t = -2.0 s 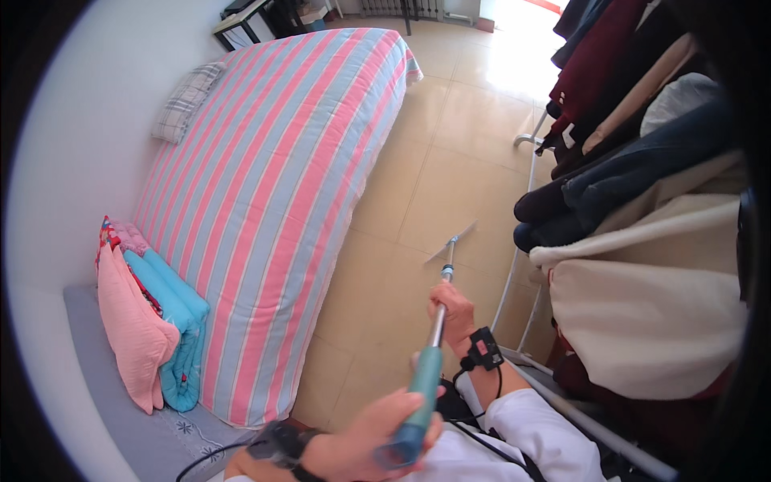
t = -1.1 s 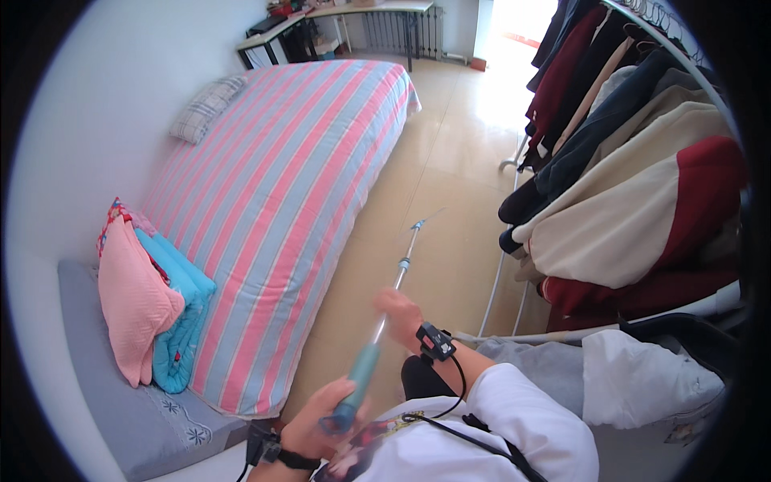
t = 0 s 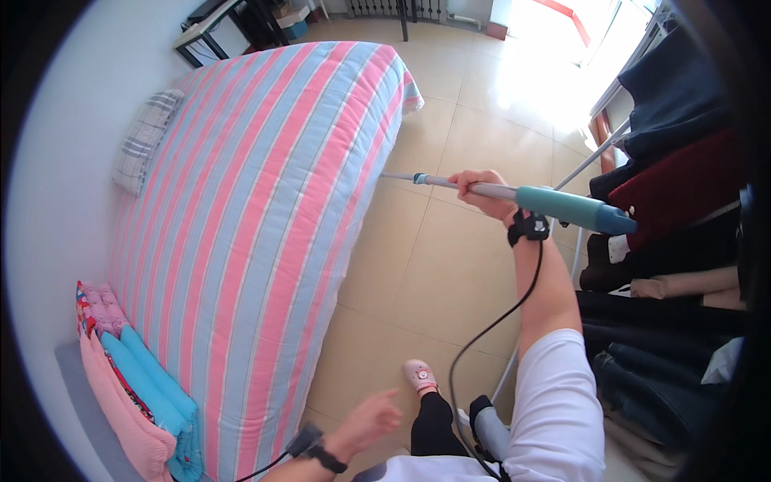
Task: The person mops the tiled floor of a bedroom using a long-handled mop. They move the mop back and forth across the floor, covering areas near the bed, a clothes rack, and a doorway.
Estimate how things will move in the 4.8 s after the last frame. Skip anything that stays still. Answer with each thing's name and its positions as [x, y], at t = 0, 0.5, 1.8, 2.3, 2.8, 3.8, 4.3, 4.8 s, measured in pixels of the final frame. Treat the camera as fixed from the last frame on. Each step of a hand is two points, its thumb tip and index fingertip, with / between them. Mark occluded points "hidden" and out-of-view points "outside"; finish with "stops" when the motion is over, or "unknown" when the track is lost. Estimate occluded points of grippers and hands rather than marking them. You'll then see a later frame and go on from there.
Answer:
long-handled squeegee mop with teal grip: [441, 182] [538, 244] outside [459, 228] [464, 249] outside outside outside
left hand: [386, 401]/[394, 394] [349, 409]/[355, 404] outside [404, 377]/[405, 372] [415, 393]/[414, 386] outside outside outside
right hand: [462, 197]/[464, 197] [565, 280]/[571, 280] [363, 468]/[360, 465] [441, 254]/[437, 253] [453, 282]/[447, 278] outside [359, 472]/[356, 473] outside

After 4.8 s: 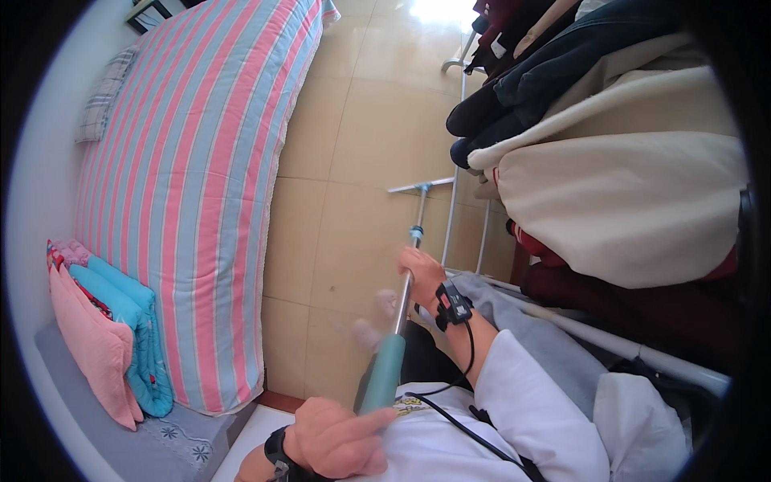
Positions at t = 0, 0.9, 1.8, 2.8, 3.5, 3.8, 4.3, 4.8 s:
long-handled squeegee mop with teal grip: [414, 247] [291, 298] [441, 292] [308, 346] [337, 212] [360, 173] [376, 178] [341, 263]
left hand: [381, 441]/[367, 441] outside outside outside [280, 346]/[270, 362] [291, 264]/[283, 275] [290, 242]/[286, 248] [194, 327]/[193, 331]
right hand: [405, 270]/[404, 268] [300, 305]/[296, 302] [427, 297]/[428, 297] [321, 342]/[318, 342] [349, 229]/[347, 228] [371, 183]/[370, 183] [381, 183]/[381, 183] [306, 274]/[305, 269]

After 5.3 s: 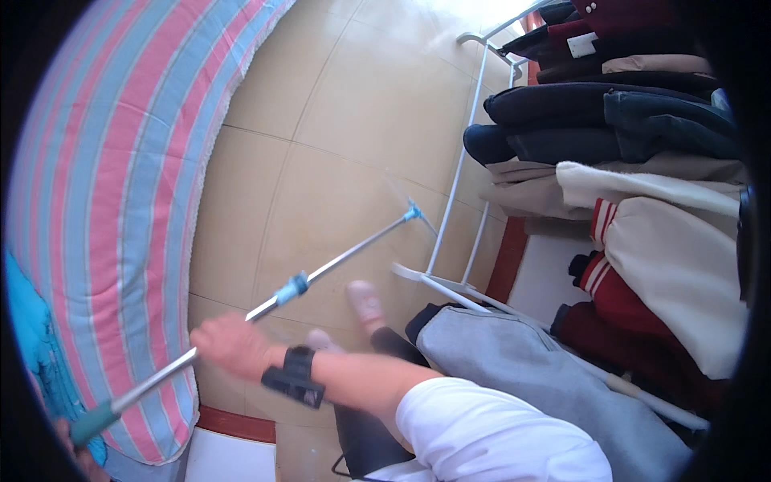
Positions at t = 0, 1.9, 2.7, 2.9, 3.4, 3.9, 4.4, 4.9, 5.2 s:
long-handled squeegee mop with teal grip: [265, 308] [227, 394] outside [275, 474] outside outside outside outside outside
right hand: [209, 349]/[207, 343] [204, 456]/[201, 456] outside [274, 445]/[265, 449] [309, 468]/[304, 465] outside outside outside outside

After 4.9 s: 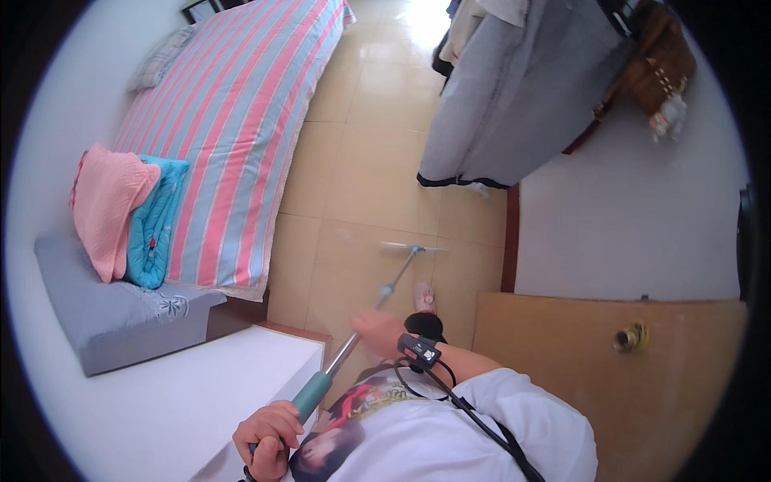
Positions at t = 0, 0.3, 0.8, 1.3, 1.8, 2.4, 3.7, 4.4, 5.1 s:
long-handled squeegee mop with teal grip: [377, 306] [425, 247] [492, 275] [517, 255] [510, 281] [527, 228] [440, 250] [326, 266] [378, 329]
left hand: [275, 431]/[283, 443] [354, 366]/[363, 375] [443, 378]/[434, 394] [506, 332]/[496, 350] [506, 370]/[465, 401] [501, 124]/[491, 146] [297, 253]/[292, 291] [359, 394]/[351, 406] [476, 455]/[451, 465]
right hand: [362, 328]/[361, 326] [404, 271]/[402, 271] [446, 295]/[443, 296] [470, 281]/[468, 276] [448, 301]/[447, 297] [471, 228]/[471, 224] [384, 270]/[385, 271] [314, 305]/[313, 302] [390, 348]/[386, 346]

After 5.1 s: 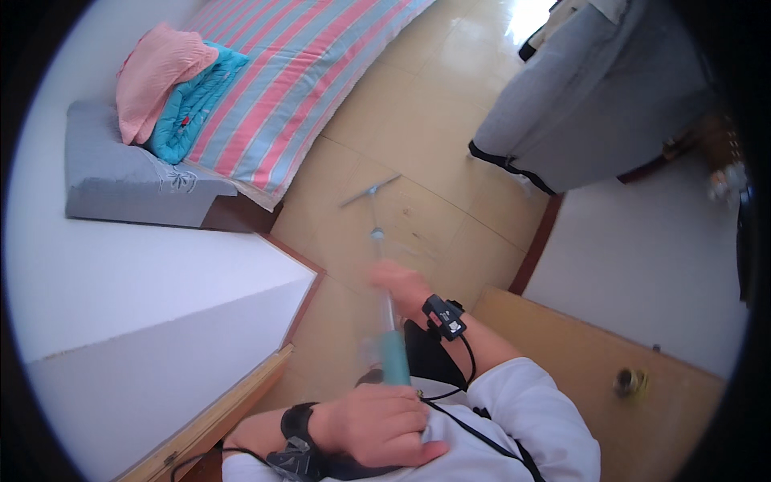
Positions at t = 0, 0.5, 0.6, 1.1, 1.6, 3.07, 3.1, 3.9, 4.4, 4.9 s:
long-handled squeegee mop with teal grip: [379, 253] [391, 380] [385, 397] [332, 359] [313, 297] [298, 473] [296, 475] [420, 357] [360, 421] outside
left hand: [434, 437]/[401, 437] outside outside outside [373, 426]/[365, 434] outside outside [383, 452]/[372, 457] outside outside
right hand: [382, 288]/[379, 284] [399, 371]/[397, 368] [393, 383]/[393, 381] [354, 344]/[346, 341] [332, 304]/[330, 302] [330, 443]/[325, 443] [327, 447]/[323, 446] [419, 342]/[416, 337] [364, 405]/[363, 401] [298, 476]/[297, 474]

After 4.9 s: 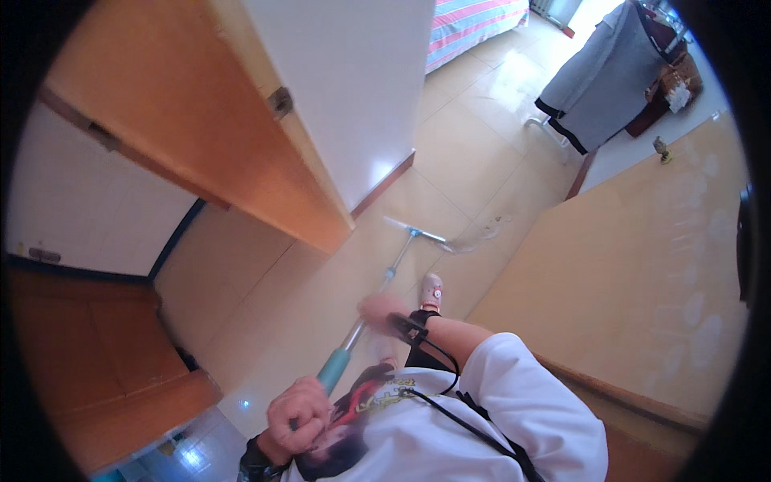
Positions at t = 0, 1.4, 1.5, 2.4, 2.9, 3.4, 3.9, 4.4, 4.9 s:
long-handled squeegee mop with teal grip: [384, 288] [345, 318] [334, 344] [537, 197] [514, 239] [393, 372] [325, 408] [462, 355] [419, 415]
left hand: [319, 423]/[305, 425] [300, 463]/[294, 467] outside [511, 257]/[507, 251] [467, 321]/[464, 318] [299, 467]/[286, 465] outside [383, 469]/[370, 468] outside
right hand: [372, 317]/[370, 315] [343, 354]/[345, 350] [335, 374]/[334, 371] [511, 216]/[507, 213] [481, 264]/[479, 259] [370, 371]/[368, 368] [301, 402]/[300, 399] [427, 357]/[427, 356] [373, 421]/[373, 416]

